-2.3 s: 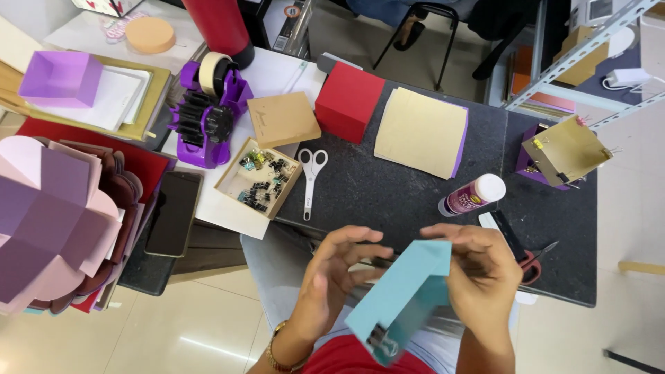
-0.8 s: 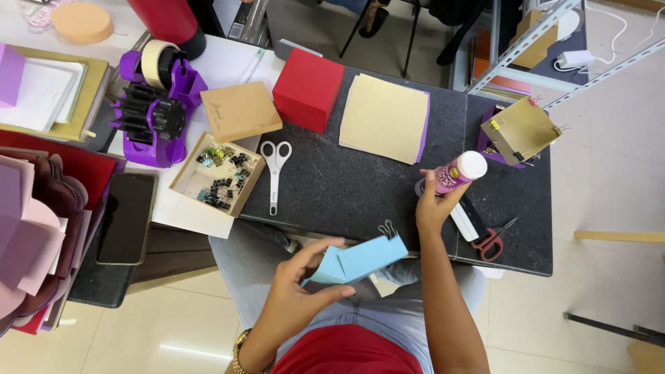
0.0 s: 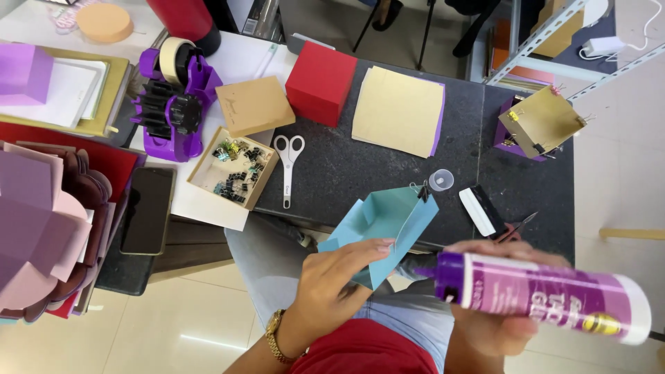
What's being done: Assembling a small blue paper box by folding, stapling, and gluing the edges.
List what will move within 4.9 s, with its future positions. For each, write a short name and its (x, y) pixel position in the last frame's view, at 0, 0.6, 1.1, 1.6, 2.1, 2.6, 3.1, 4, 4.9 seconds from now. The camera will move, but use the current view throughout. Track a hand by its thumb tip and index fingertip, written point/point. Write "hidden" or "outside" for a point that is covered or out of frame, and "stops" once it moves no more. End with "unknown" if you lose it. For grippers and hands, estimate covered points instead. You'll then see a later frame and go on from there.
light blue paper box: (382, 231) (385, 238) (383, 236) (380, 235) (378, 232) (380, 233) (382, 236) (356, 238) (363, 239)
purple tacky glue bottle: (535, 293) (515, 313) (514, 309) (501, 314) (498, 314) (510, 310) (507, 305) (485, 172) (462, 169)
left hand: (357, 271)/(385, 252) (362, 279)/(389, 256) (361, 278)/(389, 252) (361, 273)/(390, 251) (359, 271)/(385, 248) (359, 274)/(386, 249) (363, 274)/(389, 249) (361, 270)/(347, 236) (367, 266)/(350, 233)
right hand: (524, 325)/(531, 268) (480, 323)/(506, 281) (488, 324)/(499, 276) (471, 300)/(489, 285) (459, 304)/(467, 297) (487, 326)/(540, 296) (481, 318)/(530, 290) (473, 168)/(492, 165) (462, 187)/(519, 178)

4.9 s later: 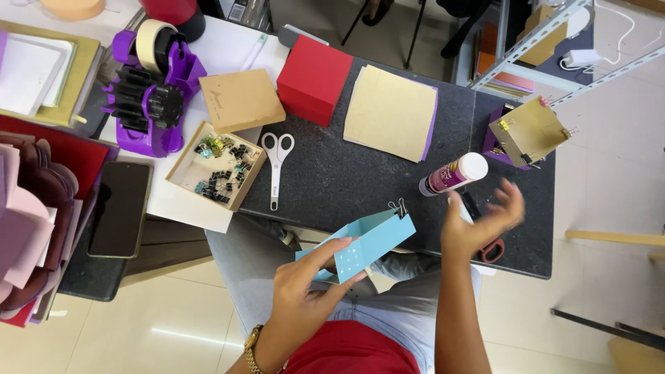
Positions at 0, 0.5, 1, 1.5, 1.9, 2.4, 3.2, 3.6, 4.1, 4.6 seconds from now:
light blue paper box: (359, 246) (372, 264) (378, 251) (374, 263) (384, 272) (381, 272) (383, 270) (374, 261) (368, 260) (369, 259)
left hand: (361, 274)/(346, 240) (377, 292)/(370, 256) (381, 286)/(365, 245) (376, 299)/(375, 260) (376, 307)/(382, 267) (372, 310)/(382, 273) (372, 306)/(386, 271) (375, 285)/(374, 262) (367, 272)/(373, 265) (367, 278)/(368, 267)
right hand: (454, 192)/(511, 187) (385, 285)/(398, 250) (385, 280)/(403, 250) (379, 296)/(388, 256) (389, 293)/(386, 246) (381, 295)/(371, 284) (382, 292)/(373, 289) (375, 280)/(372, 278) stops

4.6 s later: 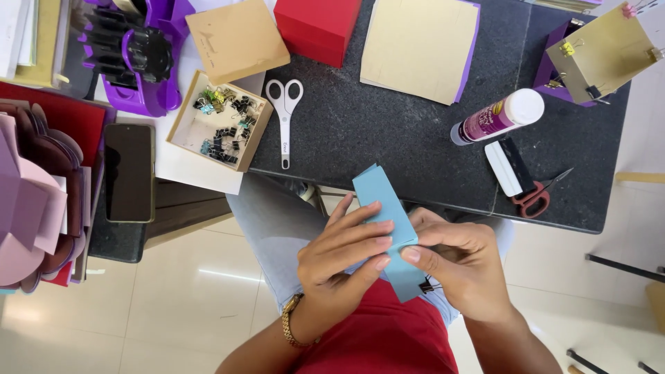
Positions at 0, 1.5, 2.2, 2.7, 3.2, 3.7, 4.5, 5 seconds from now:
light blue paper box: (391, 233) (387, 223) (384, 219) (373, 199) (364, 204) (367, 214) (338, 218) (341, 220)
left hand: (388, 254)/(389, 243) (384, 245)/(381, 242) (382, 245)/(383, 243) (386, 241)/(381, 236) (379, 245)/(382, 231) (371, 261)/(380, 237) (336, 252)/(338, 243) (328, 250)/(326, 251)
right hand: (403, 253)/(396, 248) (400, 247)/(395, 239) (394, 246)/(395, 247) (390, 244)/(382, 230) (385, 245)/(378, 241) (375, 260)/(374, 252) (346, 251)/(344, 247) (347, 261)/(343, 244)

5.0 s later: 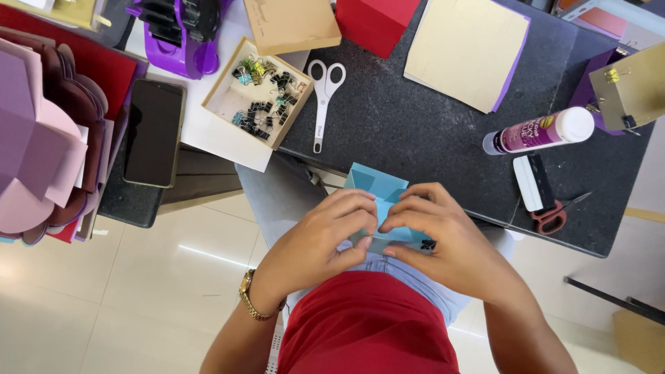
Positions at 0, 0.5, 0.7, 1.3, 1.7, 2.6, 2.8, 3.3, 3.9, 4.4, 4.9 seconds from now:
light blue paper box: (384, 211) (306, 219) (266, 216) (261, 207) (265, 209) (274, 201) (276, 204) (280, 205) (281, 204) (289, 199) (346, 214)
small teal binder clip: hidden hidden hidden hidden hidden hidden hidden (244, 94) (260, 92) (293, 85) (358, 175)
left hand: (371, 239)/(368, 240) (289, 242)/(287, 247) (251, 241)/(251, 246) (249, 231)/(249, 235) (254, 231)/(253, 236) (260, 225)/(261, 230) (261, 226)/(261, 231) (263, 228)/(270, 229) (265, 227)/(271, 229) (269, 220)/(276, 220) (316, 216)/(324, 217)
right hand: (383, 253)/(381, 236) (293, 105)/(286, 88) (253, 75)/(256, 68) (232, 82)/(237, 74) (233, 93)/(228, 82) (232, 68)/(239, 81) (235, 53)/(238, 64) (249, 92)/(244, 88) (257, 83)/(259, 76) (297, 79)/(282, 71) (370, 182)/(353, 161)

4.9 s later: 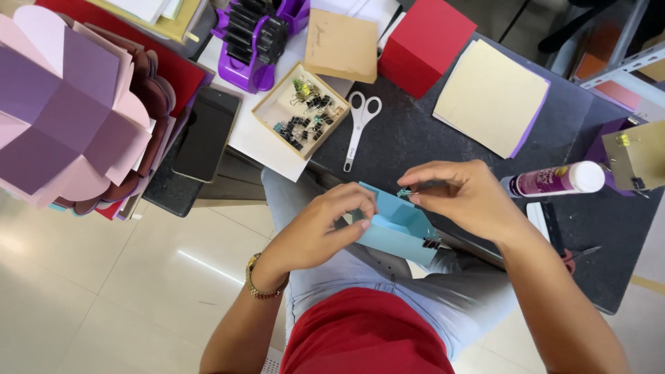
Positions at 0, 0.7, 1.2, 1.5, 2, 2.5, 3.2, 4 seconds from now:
light blue paper box: (393, 224) (450, 246) (451, 238) (446, 224) (452, 221) (455, 224) (471, 233) (464, 222)
small teal binder clip: (403, 193) (450, 255) (451, 251) (460, 253) hidden hidden hidden hidden
left hand: (366, 223)/(372, 225) (439, 256)/(435, 259) (445, 255)/(442, 257) (451, 249)/(443, 176) (467, 285)/(460, 204) (469, 292)/(461, 211) (466, 302)/(463, 214) (475, 300)/(437, 169)
right hand: (413, 201)/(401, 181) (462, 258)/(473, 238) (453, 274)/(454, 222) (461, 266)/(456, 228) (460, 287)/(467, 264) (467, 297)/(477, 274) (496, 333)/(495, 259) (472, 284)/(469, 275)

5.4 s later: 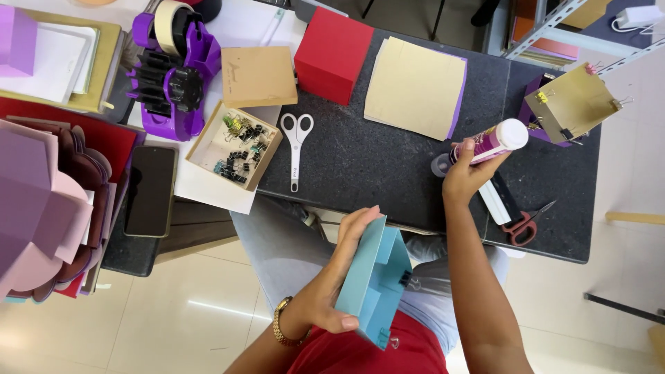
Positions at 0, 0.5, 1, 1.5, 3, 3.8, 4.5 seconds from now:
light blue paper box: (374, 280) (395, 288) (417, 290) (427, 295) (408, 269) (397, 263) (413, 246)
purple tacky glue bottle: (486, 144) (545, 175) (518, 305) (515, 316) (484, 283) (518, 248) (518, 295)
small teal binder clip: (384, 338) (409, 341) hidden hidden hidden hidden hidden
left hand: (353, 321)/(376, 210) (390, 340)/(412, 252) (420, 355)/(416, 271) (422, 370)/(421, 281) (414, 316)/(397, 304) (406, 287)/(405, 270) (414, 270)/(398, 254)
right hand: (473, 141)/(511, 134) (529, 191)/(549, 161) (477, 325)/(511, 291) (471, 335)/(511, 293) (498, 295)/(443, 256) (557, 248)/(493, 234) (498, 303)/(521, 286)

